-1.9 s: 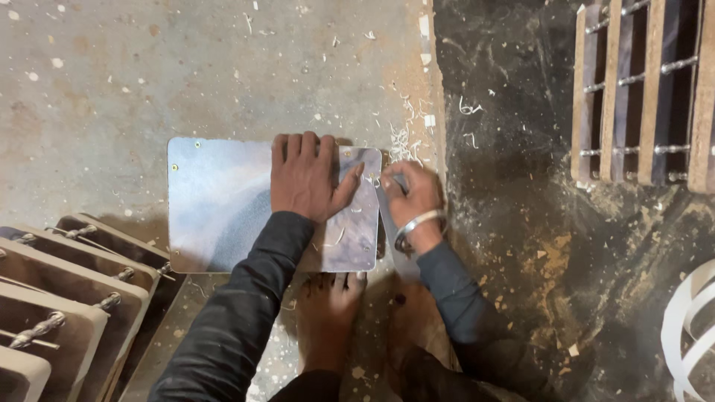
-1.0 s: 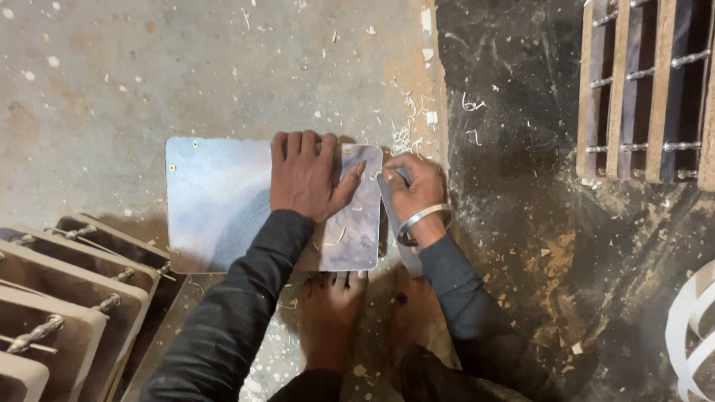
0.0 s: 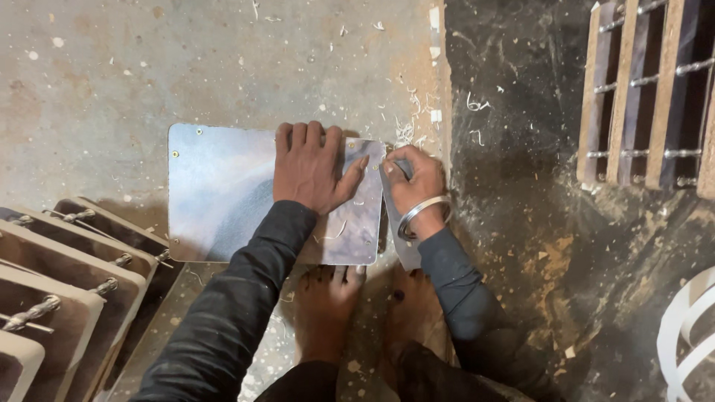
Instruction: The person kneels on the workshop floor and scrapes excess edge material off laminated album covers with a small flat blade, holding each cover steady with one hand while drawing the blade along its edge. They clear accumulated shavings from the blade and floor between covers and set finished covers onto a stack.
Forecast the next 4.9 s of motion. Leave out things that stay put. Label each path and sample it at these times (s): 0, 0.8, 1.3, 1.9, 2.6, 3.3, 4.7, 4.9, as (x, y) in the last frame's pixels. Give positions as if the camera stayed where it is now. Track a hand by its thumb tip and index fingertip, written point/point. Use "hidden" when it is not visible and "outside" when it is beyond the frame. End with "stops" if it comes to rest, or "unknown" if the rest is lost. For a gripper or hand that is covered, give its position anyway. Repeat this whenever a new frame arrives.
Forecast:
marble-patterned laminated cover: (276, 197) (278, 199) (279, 173) stops
flat slotted metal blade: (399, 216) (414, 191) (420, 207) (401, 255) (431, 220) (413, 235) (400, 250) (400, 249)
left hand: (363, 162)/(332, 143) (317, 209)/(281, 174) (295, 199)/(283, 159) (250, 150)/(217, 115) (242, 86)/(209, 94) (250, 79)/(222, 81) (288, 89)/(240, 79) (287, 91)/(239, 78)
right hand: (387, 163)/(389, 157) (385, 151)/(389, 138) (397, 165)/(394, 154) (393, 209)/(394, 184) (394, 190)/(395, 183) (379, 209)/(375, 203) stops

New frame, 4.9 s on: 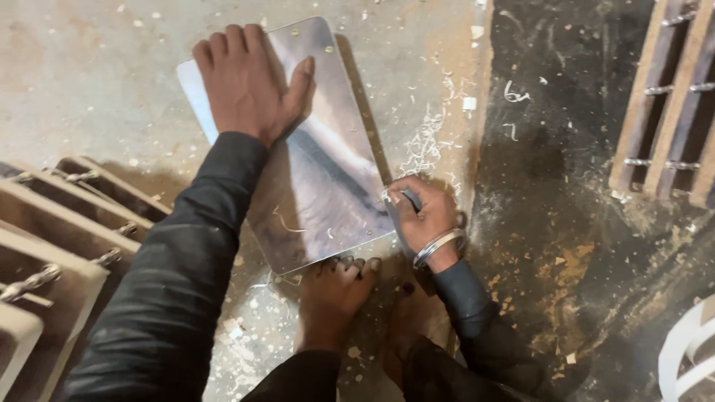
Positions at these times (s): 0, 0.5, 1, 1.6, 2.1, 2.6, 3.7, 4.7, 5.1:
marble-patterned laminated cover: (293, 147) (297, 150) (298, 149) (298, 155) (287, 164) stops
flat slotted metal blade: (411, 240) (396, 183) (398, 180) (400, 225) (390, 243) (384, 219) (383, 203) (389, 212) (389, 195)
left hand: (310, 61)/(258, 41) (318, 58)/(263, 37) (319, 63)/(266, 41) (257, 106)/(174, 84) (256, 88)/(186, 48) (332, 63)/(291, 46) (337, 62)/(292, 43) (338, 66)/(294, 49) (340, 62)/(297, 43)
right hand: (397, 194)/(393, 189) (356, 137)/(370, 128) (362, 133)/(377, 121) (375, 183)/(379, 166) (381, 206)/(373, 187) (365, 164)/(370, 158) (348, 138)/(360, 133) (355, 157)/(364, 153) (358, 130)/(369, 124)

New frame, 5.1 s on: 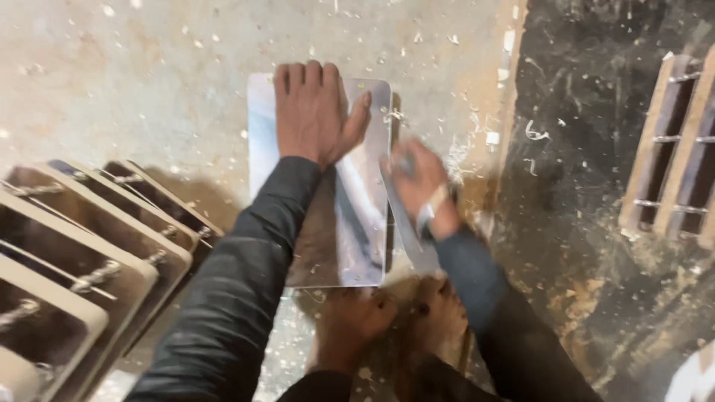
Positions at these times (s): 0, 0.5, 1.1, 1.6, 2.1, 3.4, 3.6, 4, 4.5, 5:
flat slotted metal blade: (410, 217) (409, 176) (407, 193) (408, 232) (405, 247) (399, 246) (401, 241) (410, 241) (408, 235) (412, 234)
left hand: (376, 91)/(338, 71) (374, 91)/(335, 76) (366, 90)/(333, 67) (366, 316)/(391, 310) (279, 207)/(220, 188) (336, 94)/(302, 124) stops
right hand: (385, 153)/(396, 149) (381, 113)/(392, 110) (376, 133)/(393, 124) (397, 213)/(402, 211) (386, 203)/(399, 178) (406, 189)/(419, 189) (412, 182)/(442, 151) (418, 185)/(440, 151) (429, 175)/(434, 158) (424, 172)/(433, 162)

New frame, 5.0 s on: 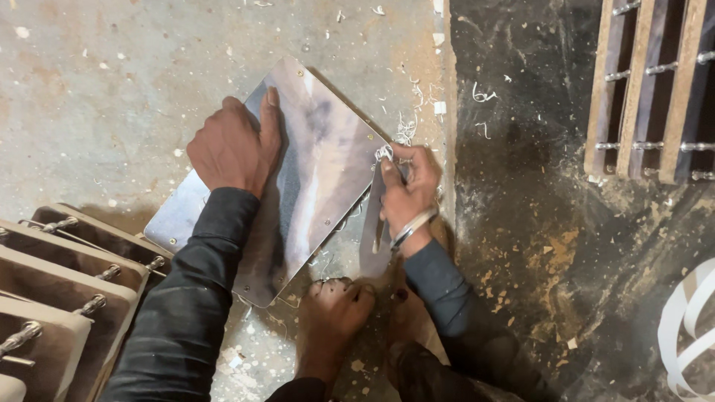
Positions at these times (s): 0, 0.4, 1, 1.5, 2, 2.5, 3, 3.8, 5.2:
marble-patterned laminated cover: (271, 184) (272, 186) (272, 184) (272, 186) (272, 185) (273, 187) (270, 213) (274, 219) (278, 218)
flat slotted metal blade: (380, 221) (371, 231) (378, 232) (354, 230) (366, 223) (378, 219) (404, 263) (425, 228) (404, 198)
left hand: (272, 91)/(245, 127) (273, 90)/(246, 127) (273, 91)/(245, 126) (270, 94)/(243, 130) (272, 94)/(244, 130) (272, 98)/(245, 131) (308, 131)/(278, 148) (319, 126)/(281, 143) (323, 124)/(287, 141)
right hand: (381, 156)/(388, 144) (373, 172)/(391, 150) (378, 163)/(386, 140) (382, 175)/(392, 149) (388, 156)/(393, 138) (384, 153)/(386, 147) (394, 216)/(399, 213) (384, 195)/(386, 189) (364, 165)/(375, 158)

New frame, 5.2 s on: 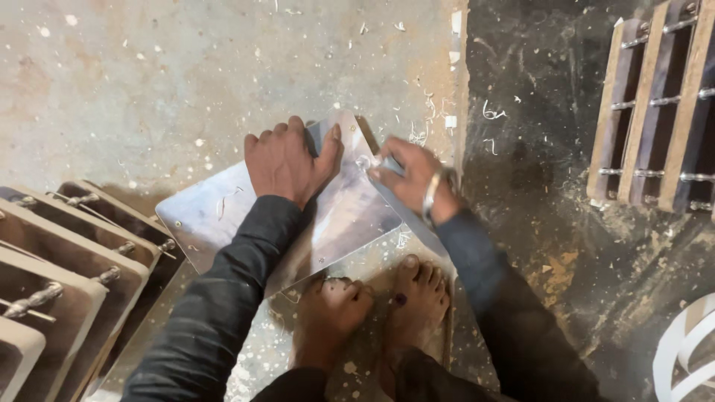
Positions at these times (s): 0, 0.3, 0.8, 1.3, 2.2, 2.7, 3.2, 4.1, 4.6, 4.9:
marble-patterned laminated cover: (287, 212) (287, 212) (291, 213) (288, 210) (285, 205) (294, 188) (291, 188) stops
flat slotted metal blade: (409, 205) (408, 210) (412, 203) (413, 203) (411, 261) (430, 258) (414, 241) (417, 232) (410, 227) (409, 223)
left hand: (338, 127)/(302, 141) (339, 128)/(301, 142) (341, 125)/(304, 137) (342, 124)/(304, 139) (353, 129)/(320, 138) (393, 157)/(366, 153) (390, 159)/(353, 157) (392, 164)/(357, 157) stops
right hand: (372, 171)/(384, 165) (374, 168)/(389, 169) (365, 159)/(378, 156) (360, 160)/(371, 154) (401, 229)/(396, 208) (434, 215)/(422, 188) (404, 190)/(409, 180) (402, 175)/(403, 146) (401, 162)/(400, 143) (401, 153)/(402, 148)

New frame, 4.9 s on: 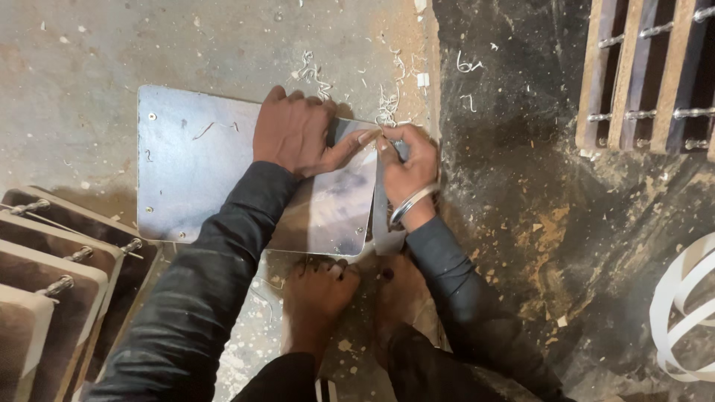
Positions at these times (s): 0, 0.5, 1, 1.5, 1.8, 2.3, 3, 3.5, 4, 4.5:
marble-patterned laminated cover: (256, 172) (258, 172) (263, 175) (255, 145) (245, 133) (241, 132) (245, 134) (254, 136) (250, 137) (259, 135)
flat slotted metal blade: (389, 197) (419, 176) (416, 193) (432, 221) (474, 224) (381, 228) (417, 178) (390, 147) (343, 111) (397, 148)
left hand: (369, 137)/(330, 127) (348, 121)/(332, 114) (222, 198)/(151, 177) (180, 127)/(119, 104) (157, 99)/(106, 69) (231, 50)/(151, 7) (247, 56)/(165, 11) (252, 54)/(163, 12) (256, 36)/outside (255, 45)/(168, 8)
right hand: (373, 122)/(373, 117) (367, 130)/(375, 123) (390, 149)/(387, 132) (439, 164)/(440, 139) (479, 178)/(482, 151) (375, 175)/(378, 170) (379, 151)/(383, 144) (341, 127)/(348, 111) (276, 87)/(291, 58) (345, 132)/(355, 110)

